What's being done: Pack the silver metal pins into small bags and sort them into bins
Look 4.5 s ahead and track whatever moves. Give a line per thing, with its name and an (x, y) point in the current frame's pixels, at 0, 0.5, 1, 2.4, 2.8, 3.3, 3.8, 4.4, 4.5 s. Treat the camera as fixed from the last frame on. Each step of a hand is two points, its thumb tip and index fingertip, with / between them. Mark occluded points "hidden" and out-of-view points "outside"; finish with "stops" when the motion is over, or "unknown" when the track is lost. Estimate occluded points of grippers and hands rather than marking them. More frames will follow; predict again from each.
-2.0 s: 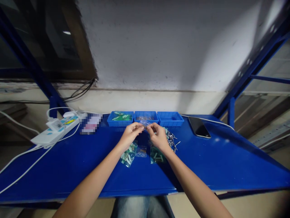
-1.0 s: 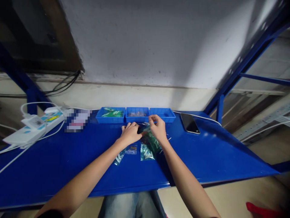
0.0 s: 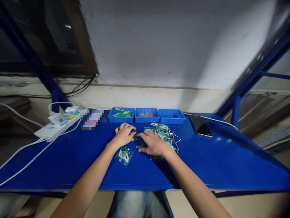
small clear bag of pins: (140, 144) (143, 130) (142, 125) (141, 127) (141, 128) (141, 125) (158, 111) hidden hidden
green bag of white parts: (132, 142) (132, 142) (132, 142) (132, 142) (132, 142) (132, 142) (134, 137) (135, 133) (136, 134)
bunch of green bags and loose silver pins: (165, 136) (165, 136) (165, 136) (165, 136) (165, 136) (165, 136) (165, 136) (159, 135) (159, 136)
left hand: (135, 132)/(136, 130) (140, 127)/(142, 123) (140, 126)/(139, 126) (141, 128)/(139, 123) (141, 129)/(140, 123) (138, 124)/(138, 125) (139, 131)/(140, 126) (140, 134)/(138, 130) (140, 134)/(139, 128)
right hand: (139, 151)/(136, 138) (147, 129)/(144, 123) (145, 126)/(145, 128) (143, 128)/(142, 129) (142, 128)/(143, 127) (147, 127)/(143, 127) (163, 114)/(159, 112) (166, 153)/(169, 129) (165, 155)/(168, 130)

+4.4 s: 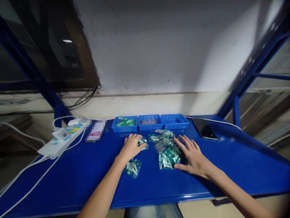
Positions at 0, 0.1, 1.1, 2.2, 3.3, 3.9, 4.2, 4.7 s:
green bag of screws and white parts: (166, 160) (164, 161) (164, 162) (163, 161) (162, 170) stops
bunch of green bags and loose silver pins: (166, 143) (166, 143) (158, 145) (158, 143) (159, 143) (160, 145) (160, 145) (158, 153)
left hand: (146, 143)/(143, 138) (147, 143)/(144, 136) (155, 159)/(153, 145) (147, 147)/(148, 146) unknown
right hand: (175, 160)/(175, 135) (174, 163)/(174, 136) (157, 143)/(157, 131) (159, 144)/(155, 137) (159, 137)/(157, 134) (158, 138)/(157, 134) (158, 132)/(156, 132) (154, 139)/(150, 138)

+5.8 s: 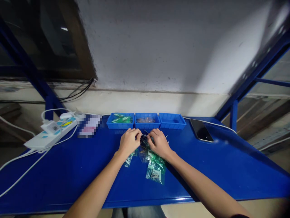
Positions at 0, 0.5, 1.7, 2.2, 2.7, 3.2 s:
left hand: (140, 133)/(141, 137) (143, 133)/(144, 136) (141, 132)/(143, 135) (145, 140)/(144, 139) (142, 135)/(145, 137) (144, 130)/(146, 129)
right hand: (149, 136)/(149, 139) (150, 135)/(149, 138) (152, 135)/(151, 137) (165, 125)/(168, 129) (150, 137)/(149, 134) (149, 138)/(149, 142)

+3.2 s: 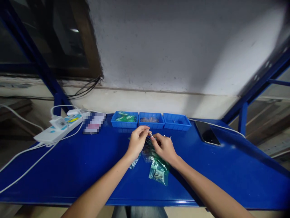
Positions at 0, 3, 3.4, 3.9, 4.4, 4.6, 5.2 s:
silver metal pin: hidden (139, 127) (146, 116) (159, 97) (157, 98) (157, 99) (175, 94)
right hand: (153, 138)/(153, 141) (158, 131)/(157, 134) (158, 131)/(157, 134) (159, 102)/(158, 101) (163, 97)/(161, 106) (160, 99)/(158, 107) (178, 95)/(177, 105)

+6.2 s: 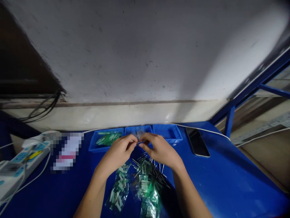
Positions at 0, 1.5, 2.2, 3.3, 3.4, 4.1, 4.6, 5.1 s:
silver metal pin: (140, 142) (155, 151) hidden hidden hidden hidden hidden hidden
left hand: (136, 143)/(138, 145) (135, 153)/(137, 153) (128, 156)/(129, 159) (134, 162)/(135, 161) (133, 162)/(134, 164) (133, 164)/(134, 166) (130, 160)/(134, 158) (134, 161)/(135, 163)
right hand: (143, 144)/(140, 143) (160, 149)/(161, 160) (140, 163)/(139, 159) (143, 163)/(142, 165) (142, 165)/(141, 167) (152, 155)/(156, 163) (141, 166)/(140, 165) (142, 163)/(142, 163)

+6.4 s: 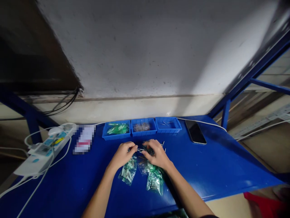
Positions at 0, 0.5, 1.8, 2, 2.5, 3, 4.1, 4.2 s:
left hand: (137, 145)/(136, 153) (140, 146)/(140, 148) (138, 145)/(139, 147) (139, 146)/(140, 146) (138, 145)/(139, 148) (139, 146)/(140, 148) (140, 146)/(142, 148) (140, 147)/(143, 146)
right hand: (144, 150)/(144, 146) (147, 147)/(147, 151) (146, 148)/(145, 149) (146, 148)/(145, 148) stops

